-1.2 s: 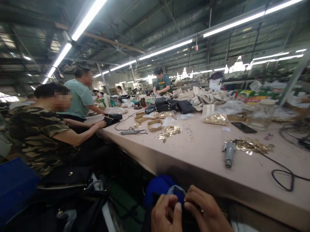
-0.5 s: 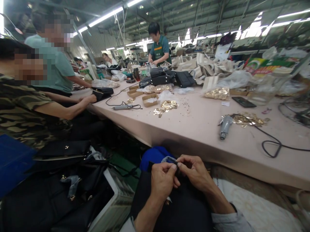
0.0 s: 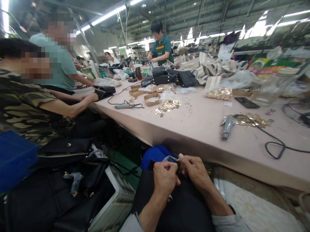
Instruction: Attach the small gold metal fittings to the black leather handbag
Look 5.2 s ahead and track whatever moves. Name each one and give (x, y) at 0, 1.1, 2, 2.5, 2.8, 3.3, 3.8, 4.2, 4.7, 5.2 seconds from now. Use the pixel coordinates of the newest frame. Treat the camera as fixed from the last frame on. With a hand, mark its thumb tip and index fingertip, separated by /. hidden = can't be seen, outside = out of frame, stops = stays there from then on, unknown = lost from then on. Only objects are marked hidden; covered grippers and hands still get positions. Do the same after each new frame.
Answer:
small gold metal fitting: (178, 162) (177, 164) hidden hidden hidden (180, 166) (180, 166) (181, 167) (180, 167) (181, 170)
left hand: (176, 163)/(180, 173) (177, 167)/(183, 173) (178, 167)/(183, 174) (179, 167)/(183, 175) (179, 167)/(183, 174) (178, 166)/(183, 173) (178, 166)/(181, 173) (179, 168)/(182, 176) stops
right hand: (178, 157)/(180, 170) (177, 164)/(178, 167) (180, 160)/(181, 168) (181, 165)/(180, 169) (183, 168)/(180, 169) (182, 167)/(180, 169) (181, 166)/(180, 170) (182, 168)/(183, 174) (181, 168)/(181, 171) (184, 173)/(179, 170)

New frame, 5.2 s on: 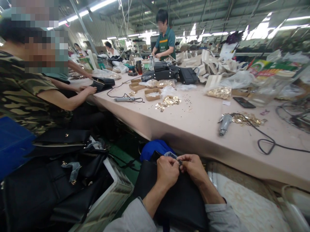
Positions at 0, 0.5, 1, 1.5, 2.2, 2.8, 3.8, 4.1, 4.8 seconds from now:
black leather handbag: (173, 197) (169, 199) (153, 189) (141, 168) (156, 161) (165, 167) (168, 173) (169, 175) (169, 179)
small gold metal fitting: (180, 162) (176, 162) (170, 159) (157, 150) (164, 149) (169, 153) (169, 156) stops
left hand: (178, 162)/(182, 167) (176, 163)/(180, 168) (167, 160)/(171, 164) (157, 152)/(159, 154) (163, 151)/(163, 151) (169, 154)/(168, 154) (169, 155)/(166, 156) (169, 156)/(166, 157) (166, 162)/(166, 157)
right hand: (182, 165)/(177, 162) (178, 162)/(176, 162) (168, 154)/(169, 160) (157, 148)/(158, 150) (165, 148)/(164, 145) (170, 150)/(169, 150) (171, 153)/(169, 156) (171, 156)/(170, 158) (171, 156)/(171, 158)

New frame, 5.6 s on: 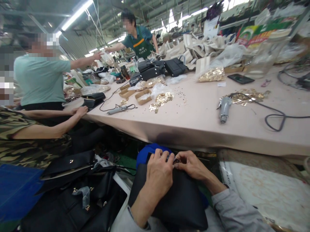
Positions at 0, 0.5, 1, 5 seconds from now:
black leather handbag: (173, 197) (175, 214) stops
small gold metal fitting: (176, 161) (174, 162) (170, 166) (162, 141)
left hand: (173, 164)/(176, 157) (173, 165)/(174, 174) (169, 169)/(170, 179) (167, 165)/(167, 172)
right hand: (176, 166)/(177, 165) (173, 160)/(176, 163) (166, 157)/(170, 167) (165, 140)/(164, 139)

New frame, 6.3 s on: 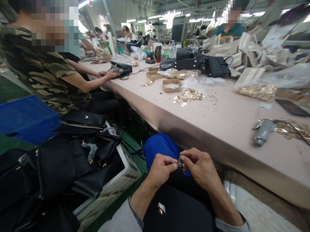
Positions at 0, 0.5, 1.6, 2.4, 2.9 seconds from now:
small gold metal fitting: (181, 163) (182, 165) (184, 164) (186, 162) (197, 166)
small metal backing plate: (179, 164) (180, 165) (183, 165) (185, 164) (196, 167)
left hand: (180, 166)/(185, 166) (182, 167)/(185, 167) (183, 167)/(188, 167) (186, 165)/(187, 167) (195, 168)/(196, 171)
right hand: (180, 156)/(180, 157) (181, 156)/(180, 156) (186, 158)/(182, 159) (186, 155)/(184, 157) (198, 158)/(195, 161)

